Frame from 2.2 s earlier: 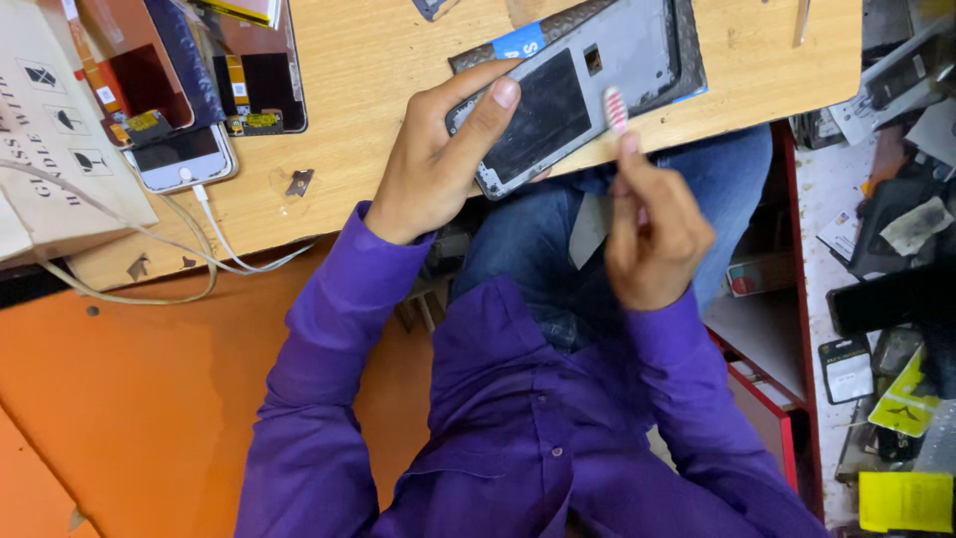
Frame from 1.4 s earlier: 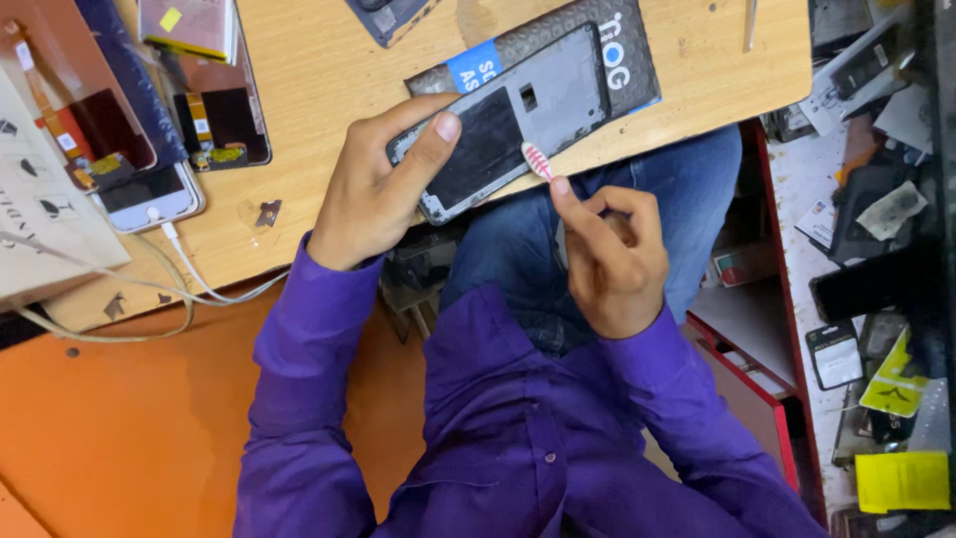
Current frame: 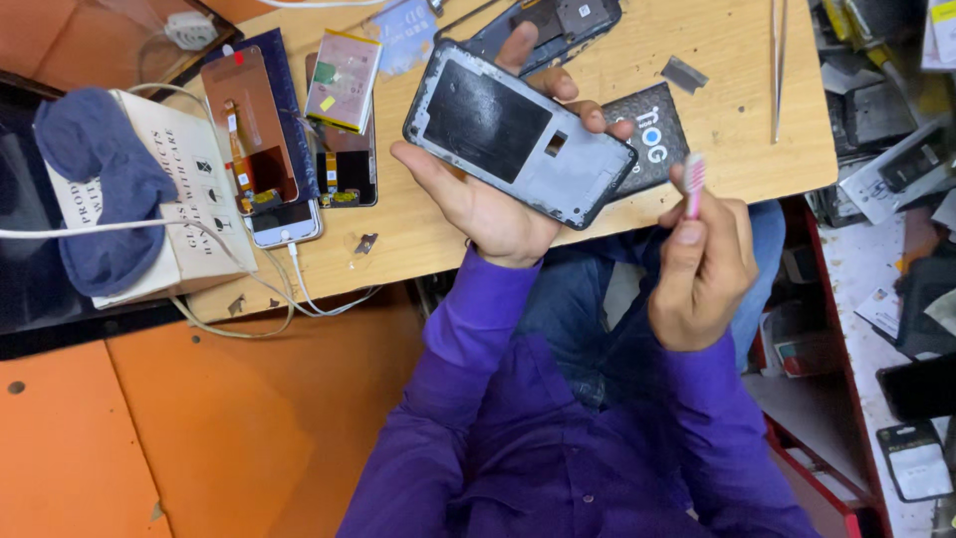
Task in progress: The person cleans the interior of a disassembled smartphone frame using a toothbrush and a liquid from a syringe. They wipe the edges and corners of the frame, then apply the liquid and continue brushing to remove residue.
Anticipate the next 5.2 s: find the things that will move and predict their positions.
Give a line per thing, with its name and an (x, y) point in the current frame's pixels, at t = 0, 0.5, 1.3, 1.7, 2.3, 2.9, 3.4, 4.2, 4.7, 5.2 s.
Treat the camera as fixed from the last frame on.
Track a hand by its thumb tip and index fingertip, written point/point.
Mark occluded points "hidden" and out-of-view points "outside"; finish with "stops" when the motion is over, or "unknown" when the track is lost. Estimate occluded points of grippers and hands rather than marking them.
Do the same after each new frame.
grey smartphone frame: (518, 134) (522, 142) (520, 133) (530, 137) (549, 140) (543, 131) (550, 140) (550, 146) (556, 156) (555, 155)
pink and white toothbrush: (693, 206) (539, 214) (590, 218) (509, 190) (484, 166) (496, 127) (441, 197) (718, 78) (583, 5) (583, 5)
left hand: (382, 154)/(526, 46) (402, 143)/(546, 86) (394, 139)/(536, 75) (407, 145)/(566, 92) (440, 139)/(594, 121) (436, 154)/(595, 131) (436, 127)/(596, 119) (435, 121)/(597, 91) (464, 106)/(582, 88) (464, 102)/(569, 79)
right hand: (672, 217)/(673, 181) (583, 259)/(562, 230) (613, 258)/(600, 231) (565, 248)/(541, 214) (521, 210)/(505, 172) (531, 184)/(513, 150) (520, 215)/(494, 179) (722, 99)/(720, 54) unknown

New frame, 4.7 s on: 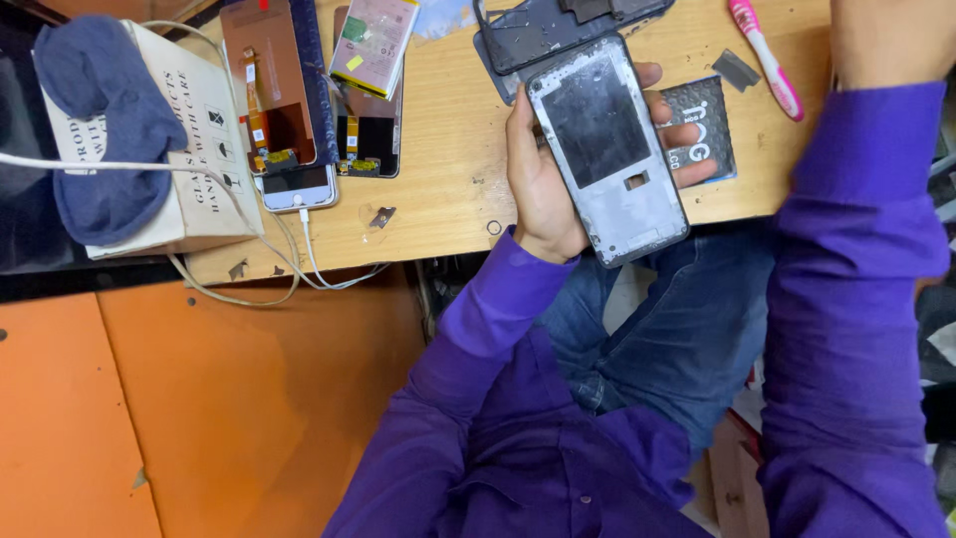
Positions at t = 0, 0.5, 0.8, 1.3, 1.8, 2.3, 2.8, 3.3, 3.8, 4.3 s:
small needle-tip liquid bottle: hidden outside (835, 2) (645, 102) (633, 93) (630, 86) stops
left hand: (514, 86)/(646, 78) (511, 82)/(631, 68) (523, 84)/(626, 72) (517, 83)/(615, 64) stops

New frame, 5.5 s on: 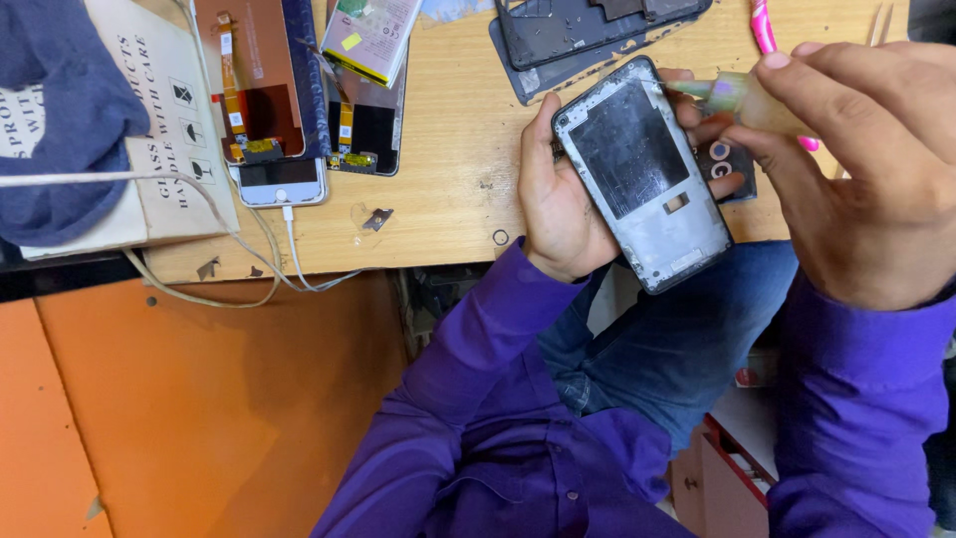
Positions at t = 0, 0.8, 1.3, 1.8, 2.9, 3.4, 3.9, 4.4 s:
grey smartphone frame: (642, 175) (643, 171) (655, 174) (651, 179) (633, 118) stops
small grey scraper blade: (765, 85) (765, 85) (765, 85) (764, 94) (612, 138) (604, 134) stops
left hand: (542, 91)/(667, 100) (547, 100)/(674, 91) (559, 102)/(677, 81) (562, 100)/(677, 83) (570, 118)/(667, 107) (581, 115)/(661, 108) stops

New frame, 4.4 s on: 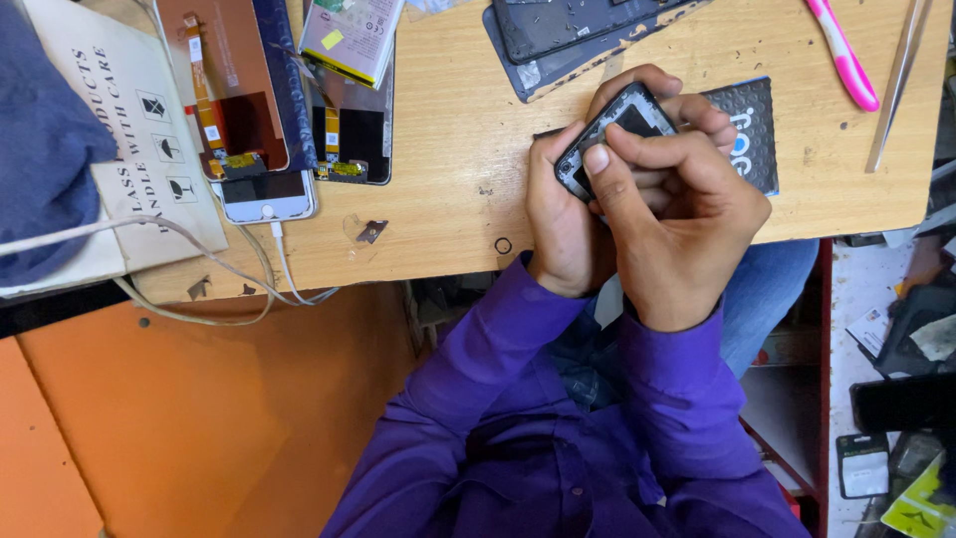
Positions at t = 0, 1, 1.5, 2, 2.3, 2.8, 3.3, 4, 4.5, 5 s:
grey smartphone frame: (621, 134) (628, 131) (625, 130) (627, 129) (631, 127) (632, 132) (632, 130) (638, 146) (675, 195) (822, 172)
small grey scraper blade: (596, 138) (582, 152) (571, 160) (572, 167) (575, 162) (583, 154) (580, 161) (625, 150) (760, 215) (791, 198)
left hand: (570, 125)/(657, 121) (574, 124)/(653, 115) (575, 124)/(652, 114) (576, 122)/(656, 108) (576, 122)/(655, 112) (578, 125)/(661, 112) (580, 122)/(663, 111) (580, 120)/(673, 120) (549, 95)/(680, 105) (786, 160)/(781, 93)
right hand: (597, 154)/(612, 147) (588, 167)/(601, 161) (585, 171)/(597, 159) (588, 173)/(596, 166) (590, 168)/(600, 159) (595, 165)/(608, 159) (594, 167)/(604, 160) (640, 165)/(665, 147) (693, 251)/(779, 179) (840, 259)/(847, 123)

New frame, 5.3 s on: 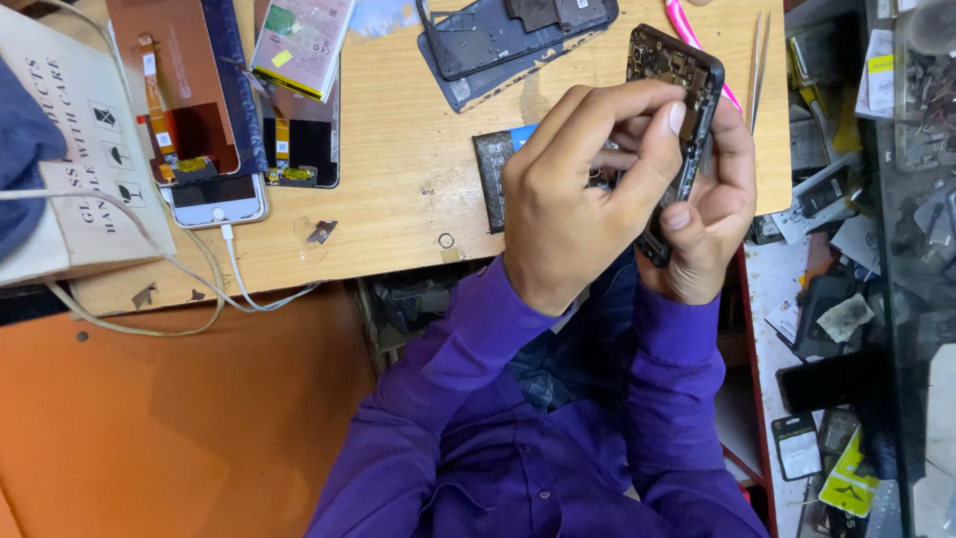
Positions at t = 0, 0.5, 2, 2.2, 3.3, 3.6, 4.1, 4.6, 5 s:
grey smartphone frame: (675, 138) (656, 132) (642, 127) (641, 120) (607, 86) (599, 80) stops
small grey scraper blade: (680, 165) (701, 153) (699, 148) (697, 157) (580, 93) (577, 86) (580, 80) (558, 98) (568, 88)
left hand: (671, 117)/(664, 98) (644, 117)/(638, 109) (601, 120)/(605, 105) (604, 140)/(598, 120) (553, 138)/(560, 107) stops
right hand: (674, 214)/(708, 107) (633, 216)/(714, 125) (624, 205)/(721, 121) (599, 193)/(725, 130) (579, 104)/(604, 85) (579, 98)/(599, 84) (583, 92)/(598, 76) (570, 109)/(579, 87) (577, 98)/(590, 76)

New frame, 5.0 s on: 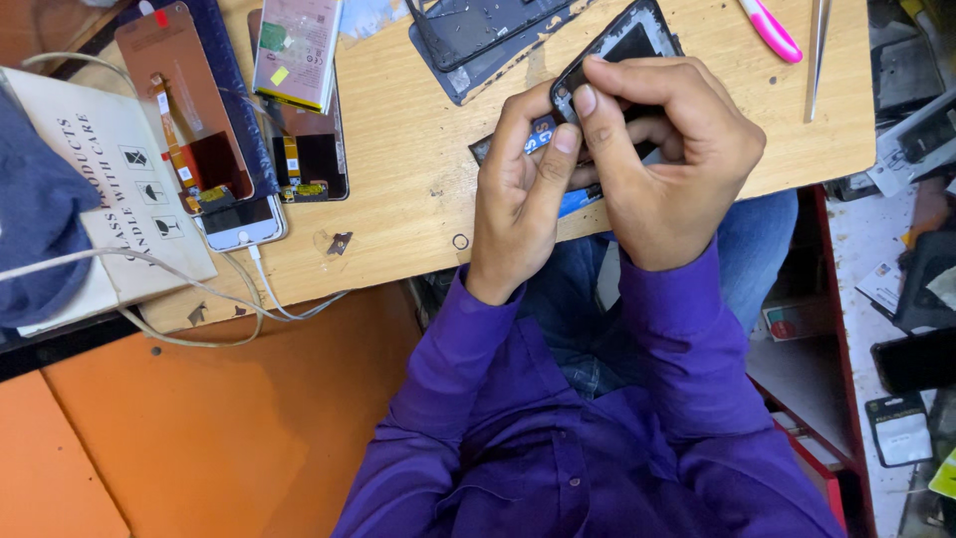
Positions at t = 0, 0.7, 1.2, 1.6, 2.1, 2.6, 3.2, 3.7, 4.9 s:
grey smartphone frame: (624, 57) (634, 54) (631, 61) (624, 60) (625, 55) (624, 58) (629, 56) (632, 127) (608, 206)
small grey scraper blade: (577, 79) (568, 101) (602, 74) (604, 66) (602, 65) (579, 83) (586, 83) (761, 11) (708, 76)
right hand: (589, 89)/(600, 64) (591, 98)/(585, 81) (611, 80)/(624, 62) (610, 72)/(626, 61) (608, 84)/(627, 72) (592, 91)/(605, 70) (599, 91)/(610, 67) (749, 29)/outside (809, 110)/(824, 95)

